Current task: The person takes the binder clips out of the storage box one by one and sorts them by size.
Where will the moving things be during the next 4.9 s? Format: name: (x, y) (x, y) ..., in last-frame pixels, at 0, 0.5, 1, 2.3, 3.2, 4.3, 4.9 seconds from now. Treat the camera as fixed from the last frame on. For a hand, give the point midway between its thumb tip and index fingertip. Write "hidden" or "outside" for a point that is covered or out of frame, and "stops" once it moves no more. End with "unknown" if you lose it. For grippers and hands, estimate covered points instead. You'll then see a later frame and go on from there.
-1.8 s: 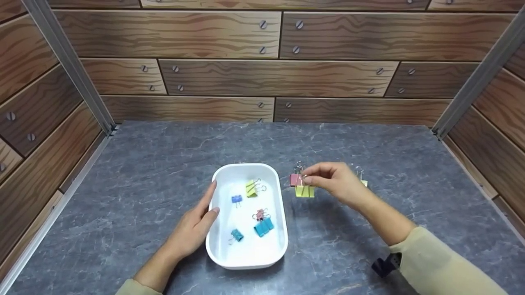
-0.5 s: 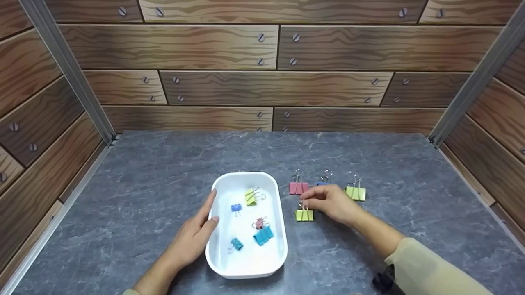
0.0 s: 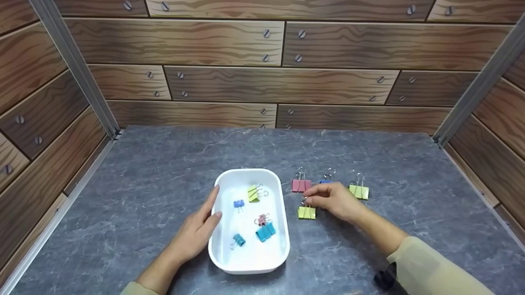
right hand: (312, 201) (317, 194) (313, 182) (264, 217) (265, 225) (266, 226) (264, 215)

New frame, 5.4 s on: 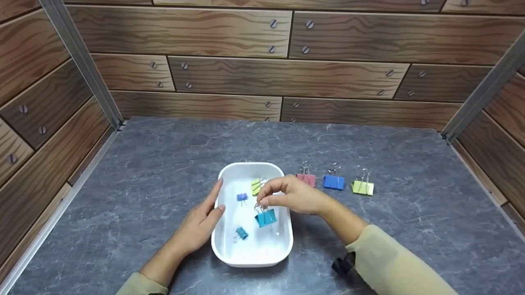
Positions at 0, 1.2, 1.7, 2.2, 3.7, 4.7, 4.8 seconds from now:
medium teal binder clip: (266, 217) (325, 196) (338, 204) (342, 210) (340, 212) stops
right hand: (267, 206) (329, 183) (343, 192) (346, 197) (347, 199) (305, 174) (295, 173)

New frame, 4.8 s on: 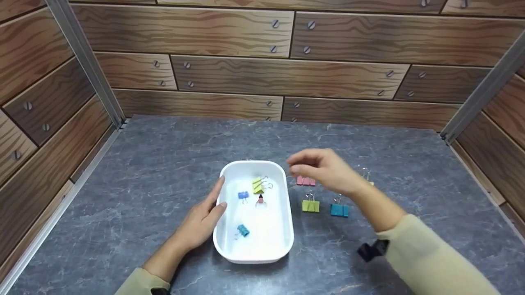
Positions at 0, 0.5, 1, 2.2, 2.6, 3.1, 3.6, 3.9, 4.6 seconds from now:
medium yellow binder clip: (258, 185) (258, 185) (258, 185) (260, 191) (259, 192) (256, 187) (261, 176) (280, 172) (346, 186)
right hand: (296, 171) (273, 174) (270, 180) (267, 186) (268, 186) (268, 186) (271, 174) (289, 165) (351, 175)

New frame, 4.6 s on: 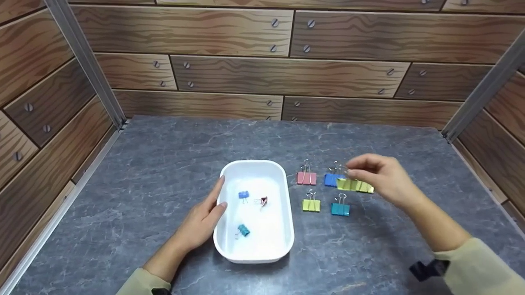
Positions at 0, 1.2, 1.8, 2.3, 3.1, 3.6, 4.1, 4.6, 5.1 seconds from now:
medium yellow binder clip: (347, 184) (371, 211) stops
right hand: (351, 174) (375, 198) (375, 199) (376, 198) (341, 177) (265, 199) (249, 221) (247, 227) (248, 233)

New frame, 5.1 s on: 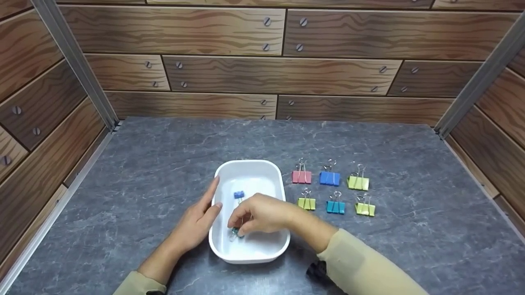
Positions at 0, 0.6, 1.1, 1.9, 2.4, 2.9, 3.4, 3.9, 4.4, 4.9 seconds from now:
small teal binder clip: (237, 231) (235, 231) (235, 233) (237, 221) (271, 203) (303, 211) (310, 225) (311, 232) stops
right hand: (243, 233) (243, 237) (245, 236) (246, 219) (277, 202) (308, 208) (315, 222) (317, 229) stops

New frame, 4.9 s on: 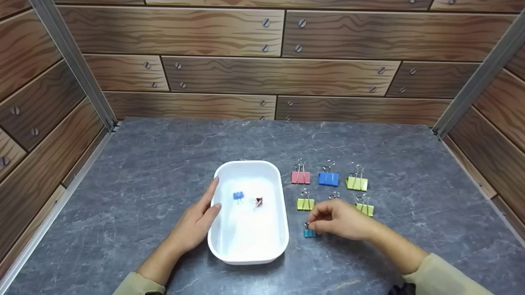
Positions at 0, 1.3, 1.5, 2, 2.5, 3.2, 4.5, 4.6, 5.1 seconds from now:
small pink binder clip: (259, 202) (259, 202) (259, 202) (259, 202) (259, 202) (259, 201) (253, 190) (259, 189) (306, 200)
right hand: (315, 229) (272, 201) (263, 204) (259, 206) (260, 209) (262, 214) (261, 191) (267, 189) (312, 201)

